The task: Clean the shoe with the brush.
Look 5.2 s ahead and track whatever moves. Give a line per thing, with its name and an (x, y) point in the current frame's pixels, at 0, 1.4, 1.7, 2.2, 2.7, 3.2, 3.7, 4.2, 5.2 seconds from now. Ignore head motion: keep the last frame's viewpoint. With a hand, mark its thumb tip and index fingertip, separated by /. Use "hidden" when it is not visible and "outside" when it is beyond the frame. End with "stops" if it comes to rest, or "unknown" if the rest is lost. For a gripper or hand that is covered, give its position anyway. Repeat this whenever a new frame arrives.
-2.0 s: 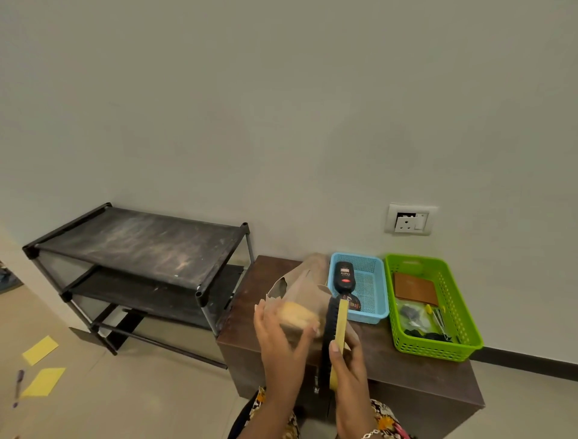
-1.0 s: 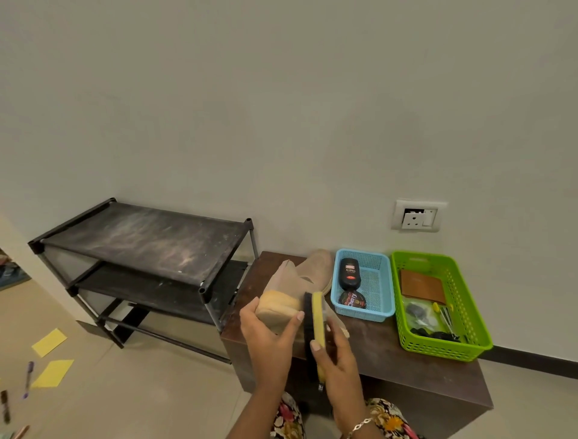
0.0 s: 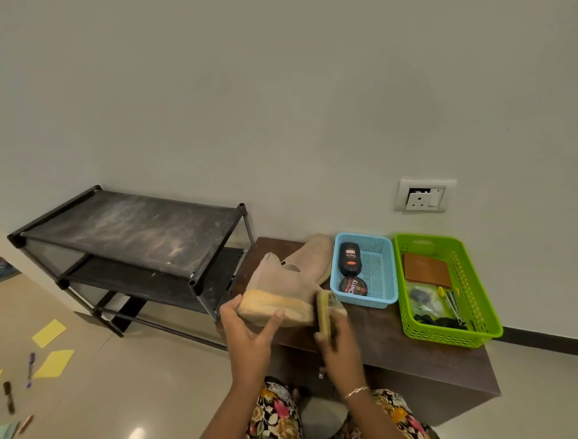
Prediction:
beige slip-on shoe: (282, 294) (297, 304) (287, 306) (276, 292) (274, 294) (271, 295) (291, 301) (339, 286) (343, 281)
yellow shoe brush with black bristles: (325, 319) (321, 315) (309, 304) (301, 321) (340, 329) (342, 326) (388, 316) (468, 291) (390, 265)
left hand: (283, 313)/(247, 294) (323, 319)/(287, 281) (320, 323)/(284, 282) (284, 324)/(253, 290) (268, 308)/(238, 286) (258, 308)/(231, 287) (224, 310)/(220, 305) (258, 295)/(257, 291) (345, 286)/(324, 251)
right hand: (316, 332)/(325, 307) (331, 345)/(309, 310) (318, 333)/(298, 294) (308, 344)/(300, 311) (338, 347)/(342, 319) (340, 343)/(346, 320) (385, 307)/(378, 309) (478, 302)/(441, 265) (374, 262)/(379, 259)

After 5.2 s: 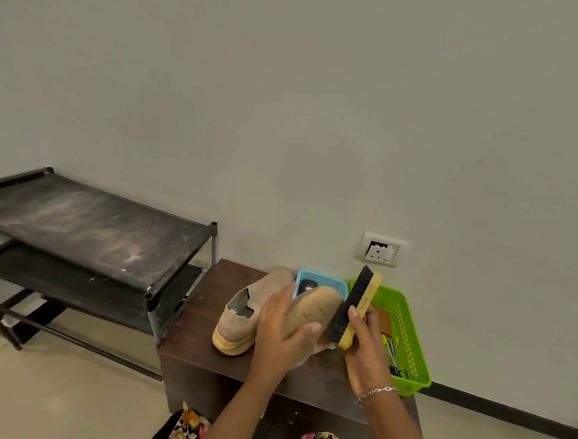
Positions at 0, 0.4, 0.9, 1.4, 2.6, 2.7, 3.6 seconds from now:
beige slip-on shoe: (313, 317) (306, 341) (285, 360) (276, 343) (244, 332) stops
yellow shoe brush with black bristles: (357, 308) (345, 315) (292, 329) (305, 324) (281, 359) (282, 355) (286, 360)
left hand: (316, 322)/(298, 285) (305, 322)/(289, 288) (294, 321)/(280, 292) (271, 315)/(275, 296) (220, 320)/(231, 296) (218, 318)/(233, 295) (189, 326)/(215, 307)
right hand: (346, 303)/(347, 300) (335, 318)/(351, 301) (295, 330)/(312, 292) (300, 326)/(300, 311) (273, 361)/(282, 350) (271, 357)/(280, 346) (280, 364)/(282, 362)

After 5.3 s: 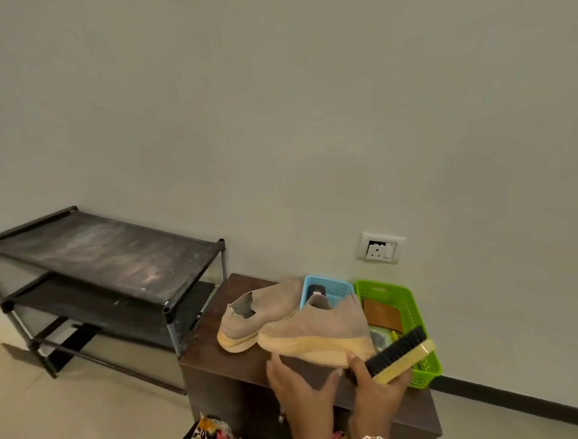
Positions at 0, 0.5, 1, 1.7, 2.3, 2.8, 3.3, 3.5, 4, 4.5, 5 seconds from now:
beige slip-on shoe: hidden hidden (273, 371) (271, 369) (269, 367) (269, 367) (261, 356) (257, 361) (265, 363) (234, 363) (141, 311)
beige slip-on shoe: (259, 313) (259, 313) (259, 313) (259, 313) (259, 313) (259, 313) (259, 313) (259, 313) (259, 313) (259, 313) (246, 293)
yellow shoe brush with black bristles: hidden hidden (320, 361) (316, 344) (280, 339) (270, 349) (303, 315) (323, 345) (339, 373) (331, 369) (334, 368)

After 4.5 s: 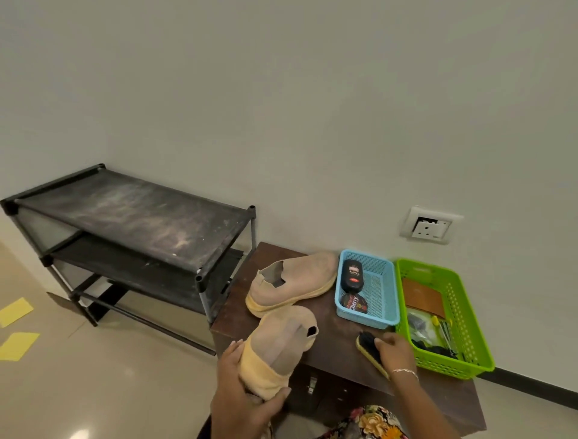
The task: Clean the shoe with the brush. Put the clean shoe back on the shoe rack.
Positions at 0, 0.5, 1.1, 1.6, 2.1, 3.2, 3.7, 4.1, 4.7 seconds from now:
beige slip-on shoe: (278, 348) (188, 303) (262, 297) (272, 289) (269, 301) (159, 185) (167, 205) (150, 208) (150, 208)
beige slip-on shoe: (292, 281) (298, 278) (313, 296) (312, 293) (310, 305) (200, 203) (201, 214) (198, 222) (198, 222)
left hand: (289, 400)/(247, 343) (198, 359)/(145, 314) (272, 324)/(232, 304) (277, 327)/(274, 308) (262, 318)/(258, 320) (120, 228)/(126, 211) (132, 224)/(137, 208) (197, 287)/(178, 253) (341, 331)/(333, 297)
right hand: (374, 344)/(379, 343) (252, 289)/(253, 280) (304, 327)/(305, 306) (307, 322)/(305, 301) (292, 332)/(290, 321) (158, 198)/(158, 199) (161, 223)/(161, 207) (224, 277)/(222, 248) (373, 358)/(373, 341)

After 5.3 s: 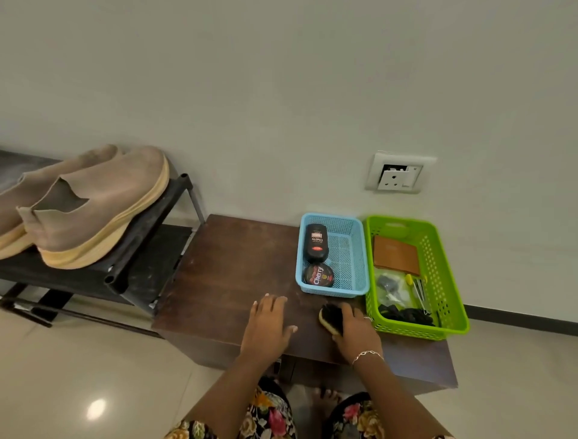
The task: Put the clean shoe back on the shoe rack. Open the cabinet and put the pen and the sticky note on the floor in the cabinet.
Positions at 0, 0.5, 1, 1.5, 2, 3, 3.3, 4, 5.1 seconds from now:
yellow shoe brush with black bristles: (333, 322) (341, 299) (344, 252) (337, 254) (337, 253) (343, 253) stops
brown cabinet door with latch: (221, 355) (221, 355) (221, 355) (221, 355) (221, 355) (221, 355) (221, 355) hidden (203, 391)
plain brown cabinet door: (339, 376) (339, 376) (339, 376) (339, 376) (339, 376) (339, 376) (339, 376) hidden (368, 377)
left hand: (296, 319)/(287, 290) (304, 313)/(294, 282) (298, 283)/(290, 255) (299, 281)/(292, 255) (297, 282)/(290, 256) (267, 326)/(252, 288) (251, 353)/(238, 325) (282, 375)/(278, 367) (249, 430)/(202, 406)
right hand: (334, 333)/(340, 303) (339, 286)/(337, 290) (342, 247)/(346, 247) (351, 245)/(352, 239) (347, 245)/(346, 242) (329, 312)/(323, 286) (314, 344)/(310, 327) (313, 418)/(308, 412) (291, 394)/(295, 382)

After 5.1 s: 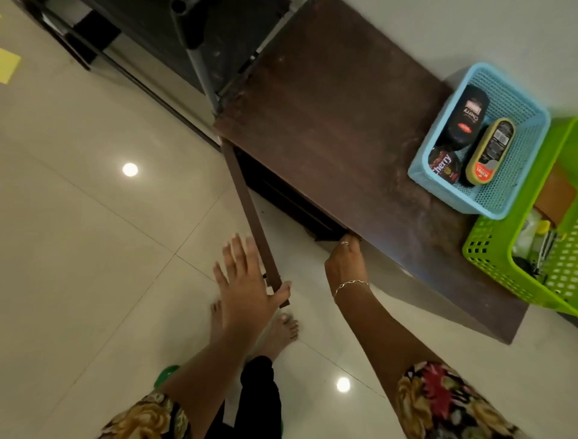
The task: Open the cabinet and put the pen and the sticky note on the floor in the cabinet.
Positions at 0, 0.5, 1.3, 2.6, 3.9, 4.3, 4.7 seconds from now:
brown cabinet door with latch: (255, 222) (230, 213) (194, 219) hidden hidden hidden hidden
plain brown cabinet door: (420, 290) (396, 306) (399, 360) hidden hidden hidden hidden
left hand: (292, 278)/(250, 235) (238, 316)/(240, 283) (226, 327)/(222, 332) unknown
right hand: (336, 264)/(342, 255) (327, 308)/(326, 294) (342, 419)/(344, 390) unknown

